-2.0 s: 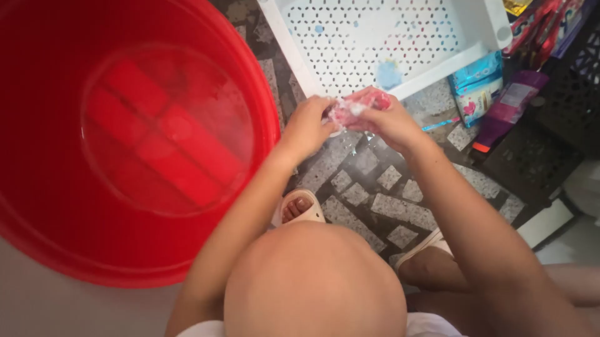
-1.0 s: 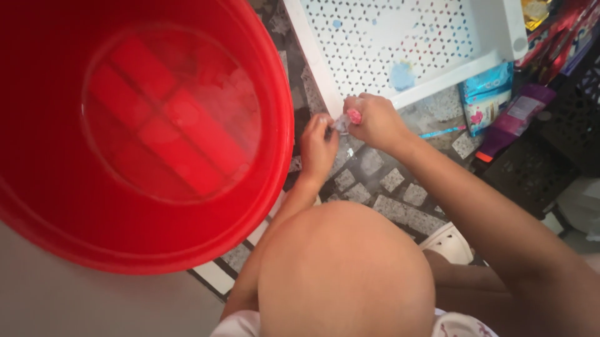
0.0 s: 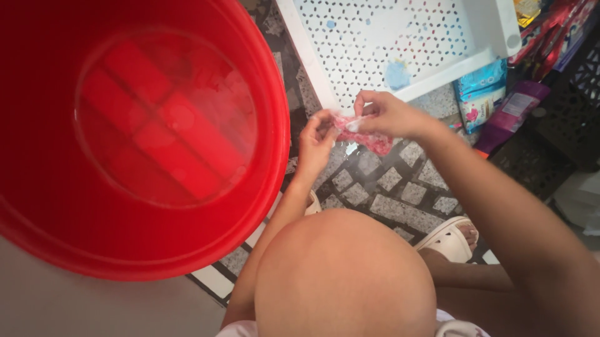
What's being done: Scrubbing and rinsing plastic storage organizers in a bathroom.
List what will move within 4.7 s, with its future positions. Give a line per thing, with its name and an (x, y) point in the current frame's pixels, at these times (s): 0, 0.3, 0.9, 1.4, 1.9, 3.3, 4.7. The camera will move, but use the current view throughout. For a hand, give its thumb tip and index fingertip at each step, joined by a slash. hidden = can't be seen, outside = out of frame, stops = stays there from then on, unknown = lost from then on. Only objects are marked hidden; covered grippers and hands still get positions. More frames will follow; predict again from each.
white perforated plastic tray: (394, 37) (397, 32) (400, 34) (406, 38) (414, 38) (419, 41) (404, 31)
pink soapy sponge: (361, 133) (348, 119) (357, 119) (352, 119) (354, 119) (351, 119) (435, 61)
left hand: (340, 128)/(338, 115) (337, 125)/(334, 113) (344, 125)/(338, 115) (339, 128)/(336, 112) (342, 127)/(343, 118) (346, 127)/(347, 108) (339, 102)/(322, 83)
right hand: (357, 128)/(360, 119) (358, 120)/(359, 108) (361, 131)/(356, 120) (356, 126)/(350, 113) (358, 125)/(357, 115) (358, 126)/(357, 122) (425, 72)/(432, 60)

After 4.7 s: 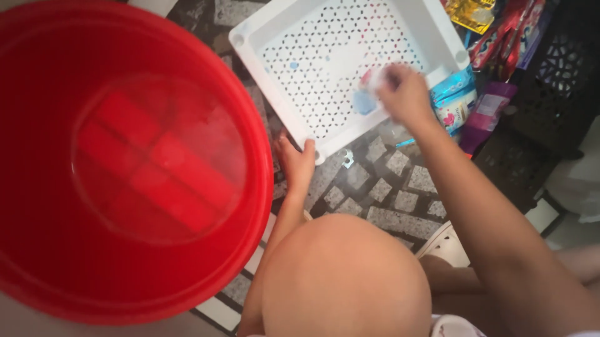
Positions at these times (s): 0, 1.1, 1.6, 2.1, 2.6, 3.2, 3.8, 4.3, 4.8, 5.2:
white perforated plastic tray: (345, 66) (354, 70) (362, 59) (353, 73) (360, 74) (366, 71) (373, 53) (364, 69) (367, 90) (368, 94)
pink soapy sponge: (377, 82) (343, 137) (314, 62) (383, 32) (355, 38) (383, 18) (294, 87) (328, 153) (384, 24) (402, 123)
left hand: (311, 138)/(291, 127) (302, 139)/(270, 115) (305, 135)/(272, 110) (304, 145)/(271, 120) (308, 142)/(276, 118) (307, 139)/(279, 113) (318, 136)/(283, 111) (315, 129)/(279, 110) (310, 144)/(281, 119) (308, 136)/(283, 118)
right hand: (372, 93)/(375, 83) (355, 131)/(351, 128) (318, 74)/(301, 62) (360, 52)/(365, 30) (332, 53)/(343, 28) (369, 24)/(382, 11) (294, 89)/(291, 73) (326, 160)/(319, 146) (407, 10)/(400, 15) (410, 119)/(412, 111)

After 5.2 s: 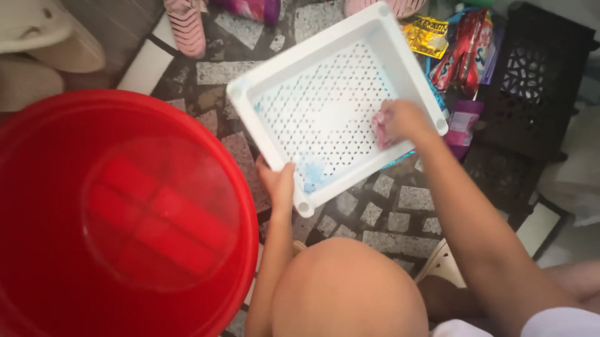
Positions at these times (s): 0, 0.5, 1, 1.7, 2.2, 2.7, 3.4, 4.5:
white perforated plastic tray: (336, 110) (335, 66) (300, 91) (284, 83) (300, 88) (301, 95) (224, 243) outside
pink soapy sponge: (382, 127) (525, 60) (316, 119) (251, 102) (333, 16) (388, 72) (402, 203) hidden
large red plastic basin: (117, 223) (117, 223) (117, 223) (117, 223) (117, 223) (117, 223) (117, 223) (307, 183)
left hand: (288, 165)/(263, 153) (276, 105)/(240, 59) (245, 112)/(195, 87) (212, 106)/(204, 86) (258, 118)/(222, 86) (248, 127)/(223, 101) (211, 286)/(187, 265) outside
right hand: (389, 122)/(388, 114) (544, 57)/(553, 31) (328, 143)/(316, 120) (260, 128)/(231, 110) (329, 18)/(321, 14) (380, 80)/(379, 68) (411, 160)/(408, 159) (392, 158)/(409, 150)

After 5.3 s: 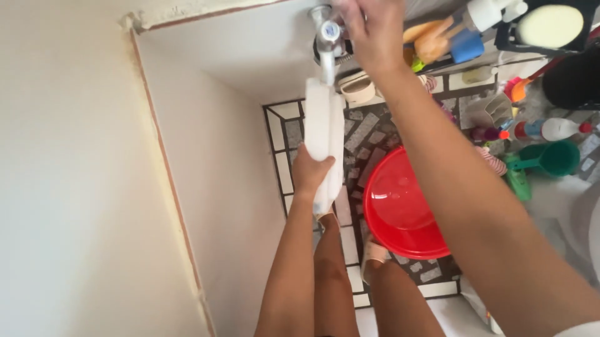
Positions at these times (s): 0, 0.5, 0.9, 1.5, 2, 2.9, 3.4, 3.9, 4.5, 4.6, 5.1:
white perforated plastic tray: (324, 140) (317, 141) (314, 140) (318, 134) (301, 127) (343, 157) (361, 163) (349, 165) (327, 144) (323, 143) (310, 163)
chrome faucet lever: (351, 19) (339, 11) stops
left hand: (332, 158)/(306, 146) (325, 159)/(307, 144) (321, 160)/(304, 140) (319, 154)/(301, 135) (297, 154)/(295, 124) (329, 100)/(309, 83) (331, 103)/(317, 91) (341, 106)/(309, 97) (322, 124)/(318, 116) (314, 126)/(309, 119) (304, 142)/(297, 138)
right hand: outside/(336, 3) (320, 103)/(315, 103) (303, 102)/(310, 101) (306, 99)/(313, 91) (329, 134)/(338, 121) (376, 170)/(373, 169) (402, 182)/(398, 178) (376, 198)/(373, 182) (331, 115)/(336, 111) (320, 114)/(329, 113) (320, 138)/(316, 128)

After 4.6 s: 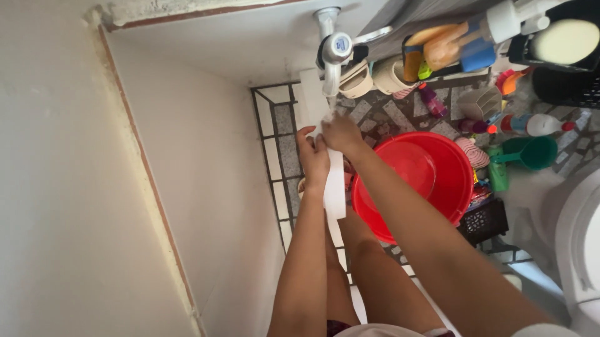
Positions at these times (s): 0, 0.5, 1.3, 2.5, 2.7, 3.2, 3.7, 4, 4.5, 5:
white perforated plastic tray: (328, 154) (319, 181) (310, 167) (313, 171) (320, 165) (313, 155) (315, 151) (323, 153) (326, 153) (328, 162)
left hand: (319, 137)/(313, 128) (313, 160)/(305, 154) (324, 209)/(305, 195) (332, 206)/(310, 194) (338, 217)/(315, 203) (330, 222)/(312, 211) (335, 220)/(323, 210) (342, 218)/(332, 211) (344, 218)/(336, 201) (350, 223)/(341, 218)
right hand: (322, 119)/(330, 117) (320, 144)/(317, 133) (302, 121)/(301, 113) (299, 145)/(295, 120) (319, 101)/(323, 95) (329, 124)/(331, 92) (321, 126)/(323, 115) (329, 125)/(330, 115) (330, 127)/(331, 120) (326, 127)/(322, 129)

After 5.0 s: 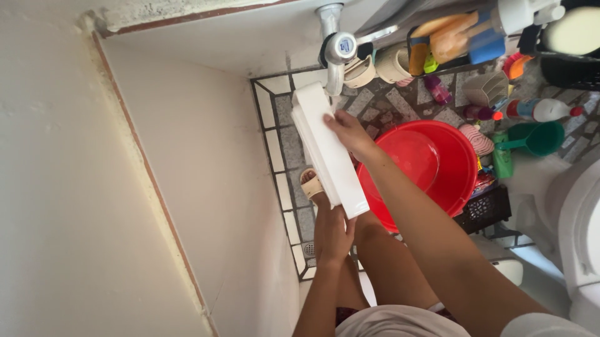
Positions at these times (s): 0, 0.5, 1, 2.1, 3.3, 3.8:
white perforated plastic tray: (330, 152) (344, 157) (339, 144) (350, 174) (396, 179) (414, 179)
left hand: (354, 213)/(344, 208) (346, 92)/(339, 99) (322, 110)/(305, 100) (303, 188)/(301, 165) (330, 189)/(329, 175) (342, 194)/(345, 183)
right hand: (328, 116)/(323, 118) (352, 142)/(346, 128) (359, 170)/(356, 152) (333, 85)/(319, 88) (340, 137)/(340, 116) (347, 135)/(344, 136)

